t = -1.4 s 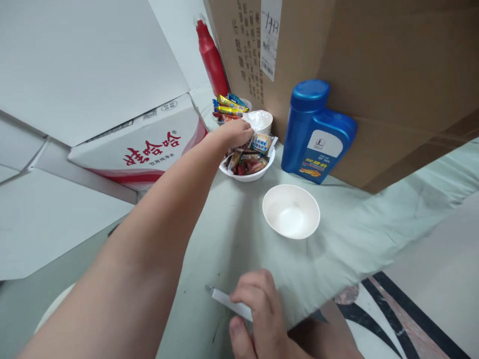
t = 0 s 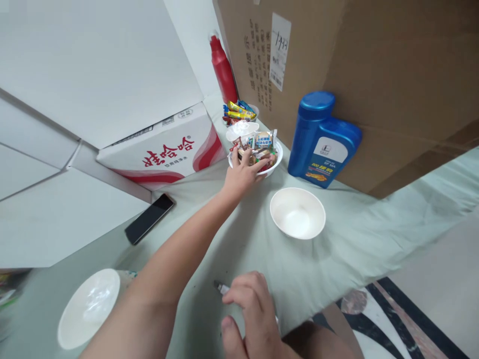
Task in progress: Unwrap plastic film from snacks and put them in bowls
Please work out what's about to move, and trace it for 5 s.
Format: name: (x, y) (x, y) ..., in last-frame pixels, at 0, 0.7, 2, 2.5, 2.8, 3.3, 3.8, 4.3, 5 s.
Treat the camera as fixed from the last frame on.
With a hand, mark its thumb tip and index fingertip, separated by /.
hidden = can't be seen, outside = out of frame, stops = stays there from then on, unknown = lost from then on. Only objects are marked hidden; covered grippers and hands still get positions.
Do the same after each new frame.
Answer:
round white bowl of snacks: (258, 158) (254, 141) (263, 140) stops
empty paper cup with blue pattern: (297, 213) (297, 213) (297, 213) (297, 213) (297, 213) (297, 213) (297, 213) (297, 225) (153, 288)
green-edged cracker packets: hidden hidden (10, 281) (10, 281) (14, 307) outside outside (162, 334) outside
clear plastic film: hidden hidden (10, 281) (10, 281) (14, 303) outside outside (162, 334) outside
left hand: (266, 176)/(267, 162) (254, 153)/(243, 132) outside outside outside outside outside (145, 355)/(165, 333) outside
right hand: (233, 321)/(224, 308) (243, 303)/(241, 307) outside outside unknown

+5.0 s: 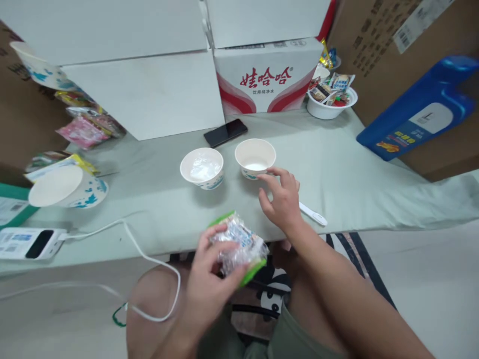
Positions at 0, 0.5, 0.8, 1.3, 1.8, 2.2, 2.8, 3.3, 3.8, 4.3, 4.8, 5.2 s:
green-edged cracker packets: (239, 247) (190, 233) (211, 198) (241, 206) (231, 200) (241, 197) (237, 195) (237, 193) (240, 205) (243, 207) (255, 210) (254, 211)
clear plastic film: (239, 247) (190, 233) (211, 198) (241, 206) (230, 200) (241, 197) (237, 195) (236, 193) (240, 205) (243, 207) (261, 210) (240, 213)
white utility knife: (312, 214) (312, 214) (312, 214) (312, 214) (296, 204) (301, 195) (263, 206) (251, 203) (296, 195) (319, 201) stops
left hand: (246, 261)/(239, 253) (195, 238)/(184, 235) (218, 209)/(206, 203) (246, 216)/(246, 212) (232, 204)/(228, 195) (246, 210)/(227, 183) (242, 203)/(229, 186) (239, 203)/(221, 184) (242, 210)/(220, 198) (242, 210)/(232, 193) (217, 197)/(214, 197) (206, 201)/(206, 201)
right hand: (263, 190)/(256, 178) (258, 193)/(253, 182) (265, 195)/(262, 183) (253, 211)/(250, 202) (295, 197)/(298, 189) (293, 198)/(291, 203) (259, 203)/(253, 209) (251, 210)/(252, 226) (300, 199)/(295, 203) (263, 221)/(248, 205) (310, 201)/(297, 198) (267, 214)/(261, 213)

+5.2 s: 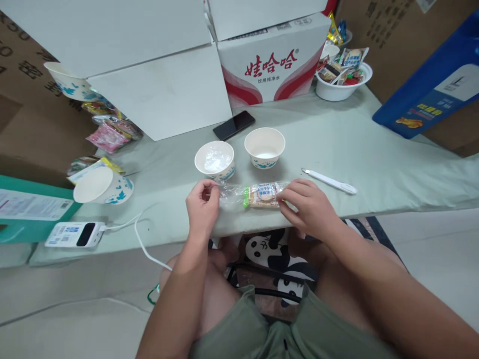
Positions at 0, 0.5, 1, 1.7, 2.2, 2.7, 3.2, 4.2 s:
empty paper cup with blue pattern: (265, 148) (265, 148) (265, 148) (265, 148) (265, 148) (326, 105) (215, 143) hidden
clear plastic film: (251, 196) (252, 196) (265, 206) (259, 206) (267, 214) (276, 211) (284, 205) (284, 205)
left hand: (218, 187)/(218, 188) (227, 194)/(228, 196) (221, 186)/(223, 193) (246, 191)/(241, 199) (228, 182)/(226, 189) (220, 178)/(220, 187) (132, 184)/(144, 184) (131, 194)/(139, 187)
right hand: (277, 196)/(272, 196) (273, 197)/(265, 185) (272, 230)/(277, 235) (266, 204)/(256, 189) (265, 173)/(262, 160) (317, 126)/(322, 109) (167, 171)/(157, 166) (109, 132)/(105, 126)

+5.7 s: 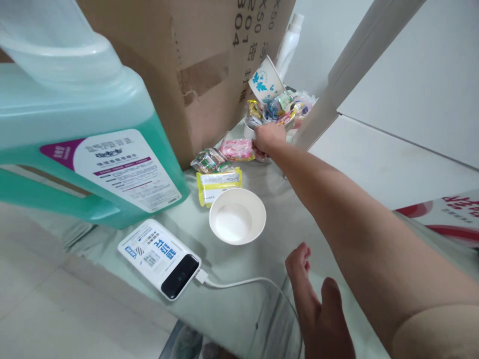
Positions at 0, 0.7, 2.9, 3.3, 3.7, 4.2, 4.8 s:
clear plastic film: outside outside outside (345, 338) (335, 338) (340, 334) (325, 309)
square white bowl: (253, 132) (255, 142) outside outside stops
left hand: (324, 274)/(306, 248) (339, 289)/(322, 257) outside outside/(438, 334) outside outside (436, 331)/(422, 346)
right hand: (258, 143)/(256, 137) (264, 151)/(260, 154) outside outside outside outside outside

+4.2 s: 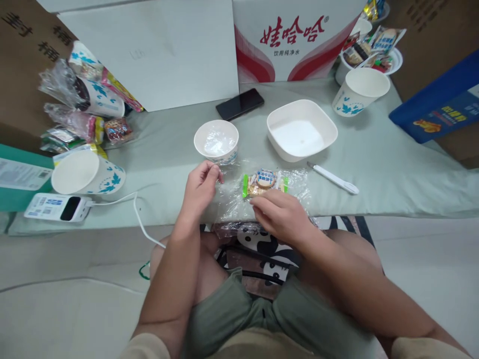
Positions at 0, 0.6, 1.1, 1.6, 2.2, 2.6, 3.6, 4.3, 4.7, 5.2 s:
green-edged cracker packets: (265, 183) (262, 182) (263, 186) (262, 185) (322, 139) (300, 130) stops
clear plastic film: (256, 202) (240, 196) (246, 204) (239, 202) (245, 203) (244, 209) (262, 207) (286, 204) (265, 209) (242, 212)
left hand: (219, 165)/(218, 175) (207, 158)/(207, 172) (240, 187)/(237, 190) (232, 168)/(231, 175) (217, 165)/(215, 173) (224, 170)/(218, 178) (228, 171)/(223, 169) (215, 168)/(215, 172) (229, 185)/(226, 161) (229, 202)/(234, 175)
right hand: (260, 202)/(249, 202) (263, 187)/(259, 173) (264, 192)/(260, 178) (260, 198)/(255, 169) (322, 133)/(312, 130) (336, 165)/(314, 142) (306, 182)/(310, 181) (334, 179)/(344, 189) (321, 215)/(317, 221) (252, 221)/(244, 208)

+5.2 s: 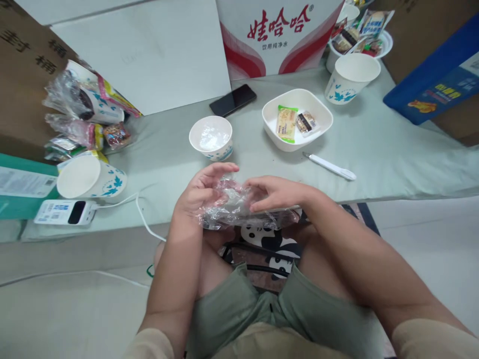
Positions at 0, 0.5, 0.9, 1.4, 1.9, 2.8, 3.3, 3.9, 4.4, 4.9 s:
clear plastic film: (238, 202) (249, 181) (250, 198) (247, 183) (260, 190) (256, 192) (244, 159) (214, 143) (203, 139) (203, 139)
left hand: (225, 194)/(228, 168) (251, 178)/(250, 178) (233, 183)/(235, 183) (241, 185)/(230, 160) (233, 179)/(236, 174) (256, 195)/(258, 179) (221, 176)/(217, 166) (194, 166)/(190, 166) (203, 168)/(199, 156) (221, 171)/(221, 158)
right hand: (249, 212)/(241, 200) (253, 183)/(261, 174) (273, 180)/(267, 175) (257, 183)/(262, 166) (272, 174)/(270, 171) (255, 191)/(259, 197) (245, 167)/(257, 156) (197, 145)/(206, 148) (268, 169)/(263, 164) (262, 179)/(256, 178)

